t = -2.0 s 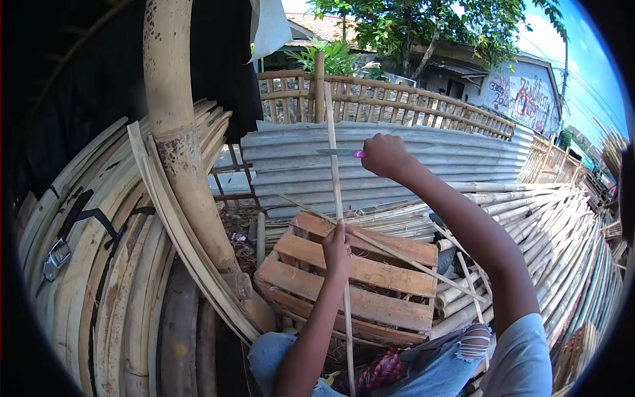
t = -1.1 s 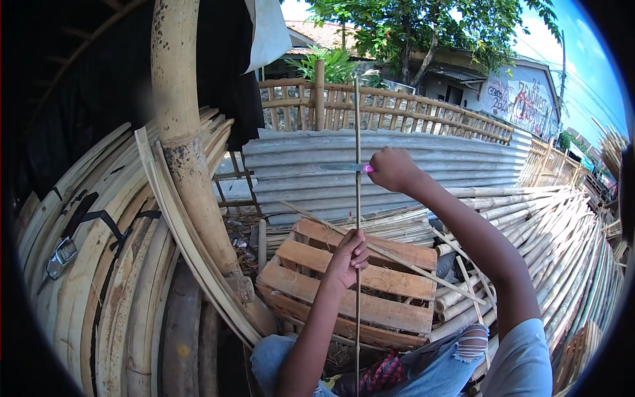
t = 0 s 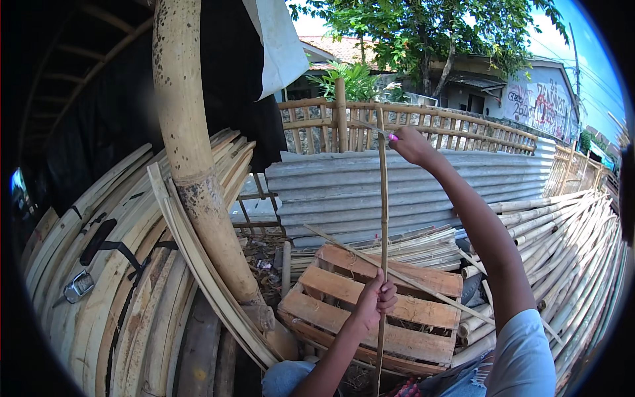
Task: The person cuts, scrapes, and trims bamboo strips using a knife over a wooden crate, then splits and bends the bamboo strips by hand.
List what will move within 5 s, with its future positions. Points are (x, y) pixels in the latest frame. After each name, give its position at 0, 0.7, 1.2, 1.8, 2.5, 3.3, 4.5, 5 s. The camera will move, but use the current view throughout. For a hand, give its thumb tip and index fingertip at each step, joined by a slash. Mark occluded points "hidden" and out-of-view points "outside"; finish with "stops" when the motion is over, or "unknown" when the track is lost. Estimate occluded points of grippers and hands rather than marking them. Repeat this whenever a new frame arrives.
long thin bamboo strip: (385, 248) (386, 251) (383, 249) (352, 227) (361, 237) (362, 244) stops
knife with pink handle: (388, 136) (393, 212) (394, 146) (405, 129) (368, 118) (368, 144) (389, 98) (356, 120)
left hand: (377, 268)/(382, 290) (377, 268)/(380, 292) (375, 269)/(378, 292) (351, 271)/(354, 292) (356, 271)/(360, 293) stops
right hand: (391, 142)/(399, 147) (398, 212)/(408, 216) (400, 151)/(407, 158) (408, 133)/(413, 139) (374, 123)/(385, 125) (372, 151)/(383, 154) (384, 108)/(392, 113) (358, 127)/(368, 132)

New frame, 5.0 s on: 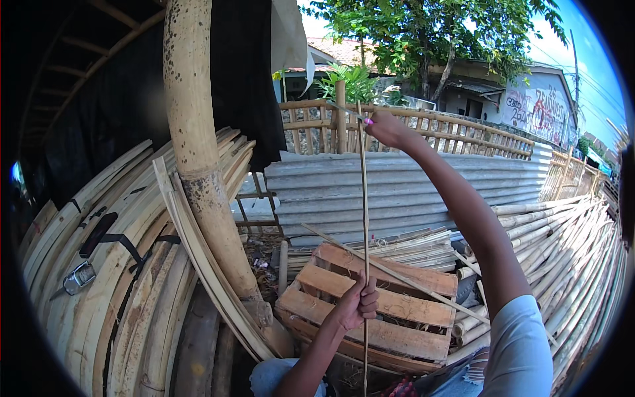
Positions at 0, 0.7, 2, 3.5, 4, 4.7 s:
long thin bamboo strip: (366, 244) (367, 237) (380, 240) (367, 238) (396, 225) (353, 262)
knife with pink handle: (365, 120) (378, 168) (407, 100) (399, 100) (382, 82) (442, 335)
left hand: (360, 270)/(364, 295) (360, 273)/(365, 298) (372, 274)/(373, 299) (362, 275)/(366, 300) (374, 277)/(376, 305) (358, 277)/(361, 270)
right hand: (367, 127)/(376, 133) (381, 175)/(391, 174) (404, 106)/(409, 115) (394, 108)/(400, 116) (380, 84)/(390, 91) (429, 340)/(433, 350)

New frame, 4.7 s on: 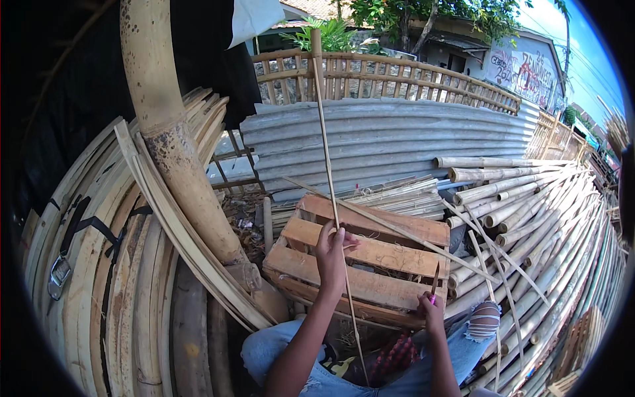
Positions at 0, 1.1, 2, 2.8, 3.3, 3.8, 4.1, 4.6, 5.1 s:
long thin bamboo strip: (335, 213) (422, 218) (416, 218) (414, 215) (416, 216) (409, 218) (430, 219) (411, 221) (406, 258)
knife with pink handle: (435, 288) (428, 204) (424, 171) (426, 174) (423, 185) (413, 174) (428, 159) (433, 225) (431, 239)
left hand: (342, 229)/(345, 221) (419, 224)/(422, 247) (422, 228)/(417, 234) (416, 230)/(412, 236) (417, 228)/(412, 233) (417, 225)/(413, 230) (432, 233)/(427, 239) (414, 227)/(420, 232) (406, 238)/(399, 234)
right hand: (422, 293)/(427, 304) (434, 206)/(451, 198) (424, 194)/(441, 186) (426, 183)/(443, 184) (427, 190)/(436, 194) (427, 172)/(435, 176) (436, 161)/(443, 164) (429, 235)/(430, 244) (410, 259)/(426, 256)

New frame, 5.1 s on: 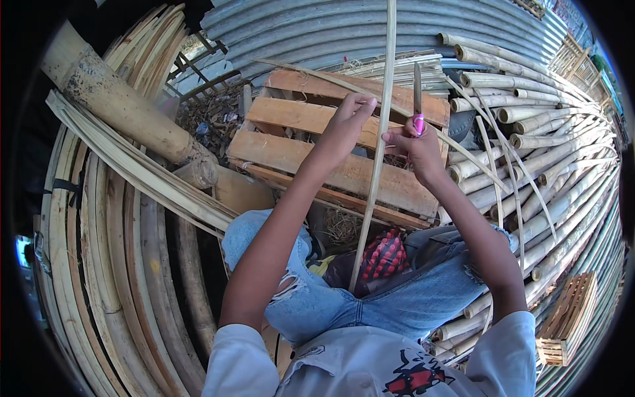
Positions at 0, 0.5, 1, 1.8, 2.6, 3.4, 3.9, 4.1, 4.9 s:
long thin bamboo strip: (382, 134) (402, 132) (379, 122) (398, 118) (394, 116) (394, 114) (412, 120) (393, 114) (392, 116)
knife with pink handle: (418, 111) (467, 78) (412, 114) (394, 127) (417, 108) (456, 94) (463, 98) (450, 100) (392, 131)
left hand: (374, 104)/(372, 102) (375, 190)/(374, 193) (362, 164)/(363, 185) (381, 185)/(366, 186) (374, 199)/(356, 206) (351, 233)/(333, 241) (389, 182)/(392, 200) (370, 158)/(372, 187) (374, 169)/(362, 175)
right hand: (389, 136)/(411, 134) (435, 82)/(450, 97) (415, 127)/(419, 134) (398, 146)/(405, 150) (423, 125)/(429, 133) (457, 104)/(460, 112) (457, 103)/(458, 122) (450, 108)/(451, 132) (388, 145)/(405, 150)

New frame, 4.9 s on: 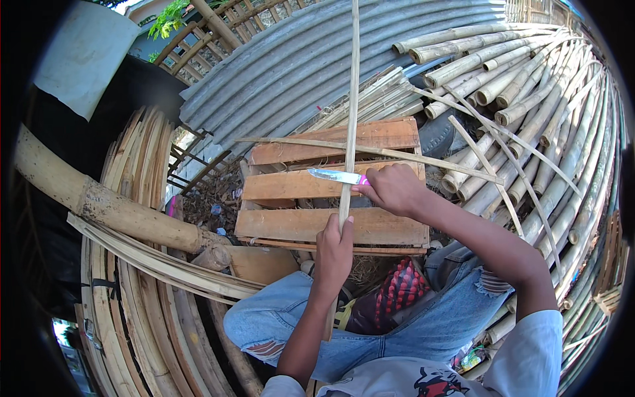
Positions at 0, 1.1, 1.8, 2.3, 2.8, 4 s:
long thin bamboo strip: (350, 164) (343, 152) (357, 151) (373, 150) (372, 156) (361, 180)
knife with pink handle: (354, 179) (345, 184) (360, 171) (397, 121) (403, 93) (356, 193)
left hand: (348, 221)/(342, 228) (338, 217)/(333, 224) (350, 237)/(342, 249) (369, 230)/(364, 241) (348, 267)/(365, 270) (345, 240)/(344, 250)
right hand: (353, 195)/(376, 189) (346, 198)/(371, 197) (369, 161)/(387, 170) (377, 146)/(395, 148) (376, 122)/(395, 118) (363, 204)/(378, 208)

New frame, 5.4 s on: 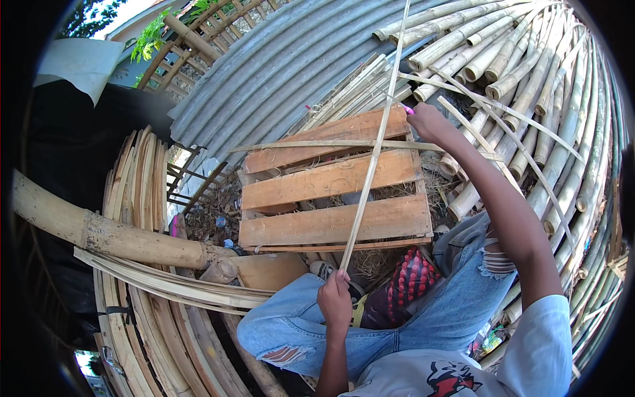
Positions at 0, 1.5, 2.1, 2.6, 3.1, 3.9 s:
long thin bamboo strip: (375, 159) (332, 162) (326, 163) (330, 163) (333, 157) (351, 148)
knife with pink handle: (406, 109) (341, 189) (336, 235) (344, 203) (332, 220) (370, 126)
left hand: (336, 270)/(340, 280) (341, 240)/(350, 255) (334, 243)/(338, 252) (341, 249)/(345, 258) (333, 238)/(332, 248) (352, 246)/(355, 255)
right hand: (404, 118)/(412, 122) (360, 173)/(373, 176) (350, 236)/(360, 230) (356, 201)/(368, 204) (342, 217)/(354, 214) (356, 138)/(356, 155)

